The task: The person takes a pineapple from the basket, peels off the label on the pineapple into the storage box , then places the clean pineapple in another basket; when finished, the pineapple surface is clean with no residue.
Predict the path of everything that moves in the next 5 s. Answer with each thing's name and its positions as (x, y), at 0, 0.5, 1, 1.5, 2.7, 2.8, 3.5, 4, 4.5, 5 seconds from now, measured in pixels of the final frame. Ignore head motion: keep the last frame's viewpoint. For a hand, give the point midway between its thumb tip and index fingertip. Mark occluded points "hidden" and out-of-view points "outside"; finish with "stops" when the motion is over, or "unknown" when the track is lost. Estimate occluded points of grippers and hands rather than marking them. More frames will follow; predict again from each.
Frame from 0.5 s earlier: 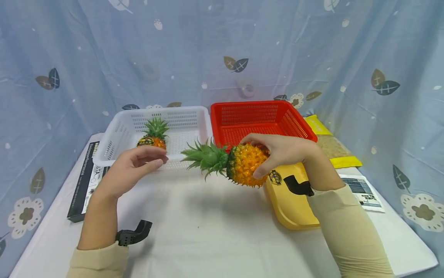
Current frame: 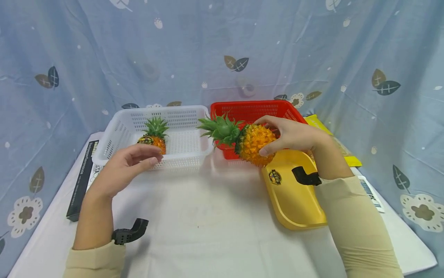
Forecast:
yellow-orange pineapple: (251, 142) (256, 128) (262, 120) (269, 118) (275, 124) (276, 125) (277, 130) (277, 130) (272, 131) (272, 131)
left hand: (157, 158) (145, 156) (132, 153) (122, 154) (74, 154) (73, 154) (74, 155) (88, 154) (95, 154) (98, 154)
right hand: (258, 139) (265, 124) (270, 115) (276, 114) (285, 125) (285, 126) (287, 132) (290, 130) (291, 123) (276, 117)

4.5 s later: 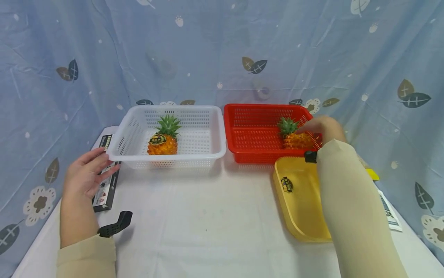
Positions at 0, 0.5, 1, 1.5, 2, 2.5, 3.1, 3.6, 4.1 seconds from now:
right hand: (307, 130) (293, 123) (273, 120) (256, 117) (232, 114) (214, 113) (196, 120) (183, 129) (176, 131)

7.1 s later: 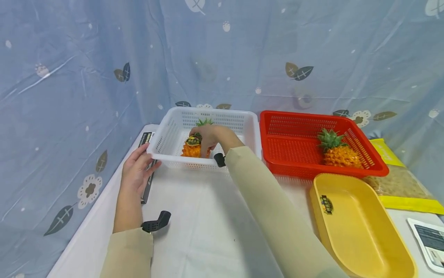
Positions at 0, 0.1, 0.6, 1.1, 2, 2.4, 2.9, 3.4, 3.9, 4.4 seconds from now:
deep orange pineapple: (196, 145) (195, 145) (194, 143) (195, 141) (199, 139) (201, 137) (206, 137) (215, 138) (224, 144) (235, 158)
black and gold oval label: (193, 141) (193, 140) (197, 133) (198, 130) (202, 126) (205, 125) (210, 123) (218, 124) (228, 132) (239, 147)
right hand: (195, 147) (195, 147) (198, 140) (198, 138) (205, 134) (207, 133) (212, 131) (220, 133) (230, 140) (243, 154)

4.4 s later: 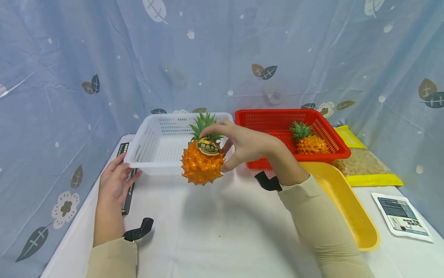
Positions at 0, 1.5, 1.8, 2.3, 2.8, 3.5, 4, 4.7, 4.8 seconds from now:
deep orange pineapple: (203, 158) (234, 202) (236, 213) (240, 225) (237, 228) stops
black and gold oval label: (209, 147) (239, 193) (242, 203) (243, 216) (239, 221) (241, 230) stops
right hand: (212, 154) (243, 200) (247, 209) (248, 222) (244, 227) (246, 231) (249, 226) (230, 231) (230, 229)

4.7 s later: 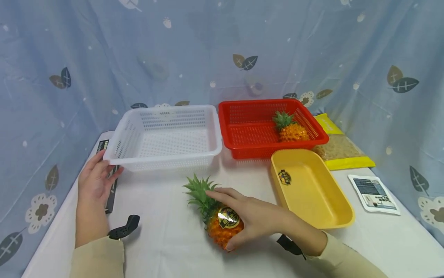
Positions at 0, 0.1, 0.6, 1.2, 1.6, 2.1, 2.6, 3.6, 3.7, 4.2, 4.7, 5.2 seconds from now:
deep orange pineapple: (222, 222) (222, 221) (223, 222) (225, 219) (228, 214) (228, 213) (230, 213) (229, 202) stops
black and gold oval label: (228, 218) (228, 217) (228, 217) (230, 214) (232, 206) (232, 206) (234, 202) (233, 192) stops
left hand: (107, 153) (106, 152) (82, 146) (140, 142) (200, 184) (218, 203) (220, 209) (218, 202) stops
right hand: (216, 221) (217, 219) (220, 214) (228, 218) (232, 212) (233, 212) (236, 208) (237, 197) (238, 196) (240, 185) stops

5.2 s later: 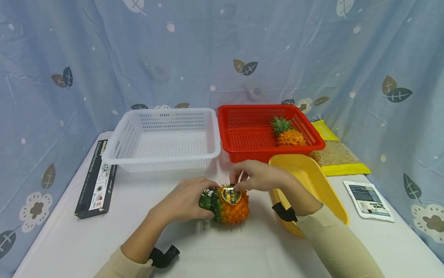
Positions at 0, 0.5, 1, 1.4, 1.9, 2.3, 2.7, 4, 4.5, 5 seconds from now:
black and gold oval label: (231, 195) (231, 193) (235, 189) (245, 184) (268, 180) (282, 182) (293, 183) (298, 184) stops
right hand: (236, 189) (235, 185) (239, 182) (249, 177) (273, 172) (286, 175) (297, 177) (301, 179) (300, 176) (299, 173)

